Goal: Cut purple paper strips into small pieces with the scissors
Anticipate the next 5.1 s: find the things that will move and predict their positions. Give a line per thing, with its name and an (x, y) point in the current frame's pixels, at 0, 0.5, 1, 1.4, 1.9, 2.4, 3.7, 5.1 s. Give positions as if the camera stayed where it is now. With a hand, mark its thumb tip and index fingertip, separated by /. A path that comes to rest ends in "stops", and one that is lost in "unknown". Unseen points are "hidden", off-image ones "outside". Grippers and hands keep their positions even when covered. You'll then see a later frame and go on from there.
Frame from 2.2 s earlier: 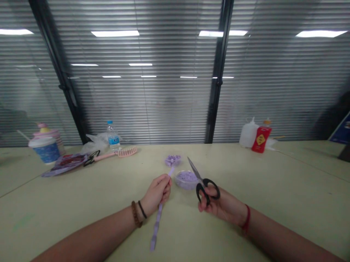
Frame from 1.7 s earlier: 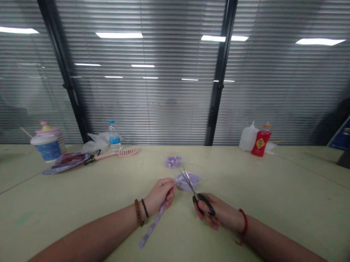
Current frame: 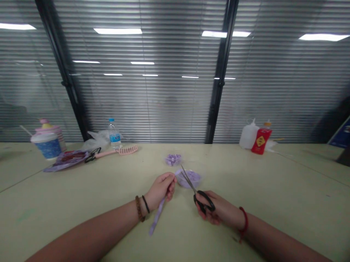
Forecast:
black-handled scissors: (196, 192) (193, 192) (195, 191) (193, 195) (197, 186) (193, 194) (215, 168) (192, 200)
purple paper strip: (162, 204) (162, 207) (163, 201) (163, 206) (164, 202) (163, 205) (159, 207) (160, 213)
clear bowl of small purple paper pieces: (189, 179) (189, 179) (189, 179) (189, 179) (189, 179) (189, 179) (183, 184) (178, 182)
right hand: (194, 193)/(198, 208) (191, 196)/(197, 208) (193, 193)/(198, 206) (190, 200)/(197, 211) (193, 188)/(198, 203) (191, 198)/(196, 212) (210, 171)/(205, 174) (186, 210)/(195, 220)

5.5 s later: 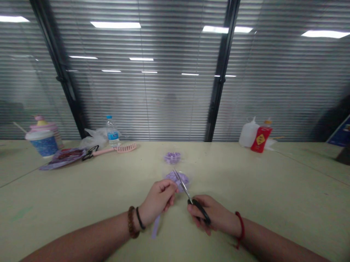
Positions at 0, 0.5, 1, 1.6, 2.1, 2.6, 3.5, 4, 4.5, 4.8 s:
purple paper strip: (159, 216) (159, 216) (156, 212) (157, 217) (156, 217) (177, 185) (175, 181) (178, 183) (173, 177) (178, 185)
left hand: (177, 184)/(177, 193) (177, 184)/(177, 193) (170, 179)/(171, 188) (175, 185)/(175, 195) (173, 182)/(173, 190) (176, 185)/(176, 194) (173, 182)/(173, 192) (176, 184)/(174, 194) (173, 180)/(171, 189) (179, 185)/(175, 194)
right hand: (184, 208)/(194, 218) (186, 208)/(194, 217) (190, 198)/(197, 214) (189, 204)/(198, 224) (188, 202)/(198, 216) (187, 211)/(196, 225) (187, 212)/(196, 224) (187, 204)/(196, 220) (190, 202)/(197, 221) (188, 210)/(197, 225)

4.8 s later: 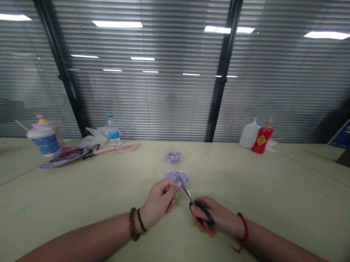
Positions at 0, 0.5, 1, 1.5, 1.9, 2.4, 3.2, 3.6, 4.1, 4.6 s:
black-handled scissors: (192, 201) (192, 199) (193, 201) (192, 203) (193, 198) (195, 197) (193, 199) (196, 194) (194, 202) (193, 201)
purple paper strip: (178, 184) (179, 184) (176, 180) (178, 186) (179, 184) (174, 178) (179, 185) (178, 180) (178, 183) (178, 184)
left hand: (179, 184)/(176, 193) (178, 184)/(175, 192) (176, 182)/(173, 190) (178, 186)/(175, 194) (177, 185)/(174, 193) (173, 180)/(171, 187) (178, 184)/(175, 192) (176, 183)/(173, 192) (177, 183)/(171, 193) (179, 185)/(172, 195)
right hand: (189, 210)/(197, 224) (187, 207)/(196, 221) (188, 207)/(197, 224) (187, 212)/(198, 226) (189, 203)/(197, 221) (192, 199)/(197, 218) (189, 207)/(198, 223) (190, 199)/(199, 213) (191, 208)/(198, 227) (188, 209)/(197, 224)

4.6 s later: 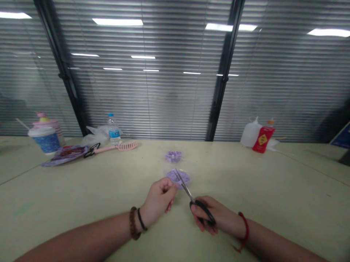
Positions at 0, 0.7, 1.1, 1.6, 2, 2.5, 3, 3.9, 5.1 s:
purple paper strip: (179, 183) (175, 177) (178, 182) stops
left hand: (179, 184)/(172, 194) (175, 178)/(171, 187) (177, 181)/(175, 190) stops
right hand: (189, 209)/(198, 223) (190, 200)/(198, 216) (186, 211)/(195, 218) (186, 209)/(196, 218) (189, 198)/(199, 213) (186, 211)/(195, 221) (187, 205)/(195, 220) (189, 208)/(198, 225) (188, 208)/(197, 225)

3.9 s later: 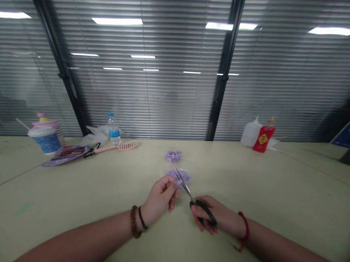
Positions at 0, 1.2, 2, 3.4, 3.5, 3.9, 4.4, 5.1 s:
black-handled scissors: (193, 200) (193, 200) (192, 198) (211, 177) (213, 177) (215, 185) (205, 188) (200, 192)
purple paper strip: hidden hidden hidden (178, 144) (183, 142) (188, 199) (184, 205) (185, 210)
left hand: (179, 181)/(176, 189) (179, 180)/(176, 188) (180, 181)/(177, 188) (179, 142)/(180, 141) (184, 142)/(185, 140) (190, 203)/(187, 199) (194, 217)/(196, 205) (191, 214)/(192, 214)
right hand: (189, 207)/(198, 225) (189, 207)/(198, 225) (187, 203)/(198, 217) (207, 182)/(205, 195) (208, 181)/(205, 191) (197, 207)/(199, 192) (191, 215)/(194, 201) (190, 218)/(194, 203)

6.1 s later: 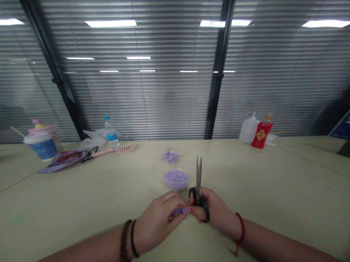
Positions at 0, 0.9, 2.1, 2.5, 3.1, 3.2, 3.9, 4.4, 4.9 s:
black-handled scissors: (198, 191) (197, 190) (205, 182) (208, 185) (207, 178) (206, 181) (192, 192) (188, 195) (187, 196)
purple paper strip: (179, 212) (181, 210) (165, 208) (183, 208) (171, 202) (169, 206) (148, 205) (146, 220) (145, 221)
left hand: (185, 215)/(187, 213) (183, 214)/(189, 214) (120, 203)/(117, 210) (186, 211)/(192, 203) unknown
right hand: (186, 213)/(192, 204) (187, 213)/(191, 202) (196, 201)/(196, 195) (197, 207)/(197, 200) (197, 195)/(198, 190) (196, 201)/(196, 195) (190, 194)/(192, 213) (185, 199)/(187, 213) (184, 199)/(188, 216)

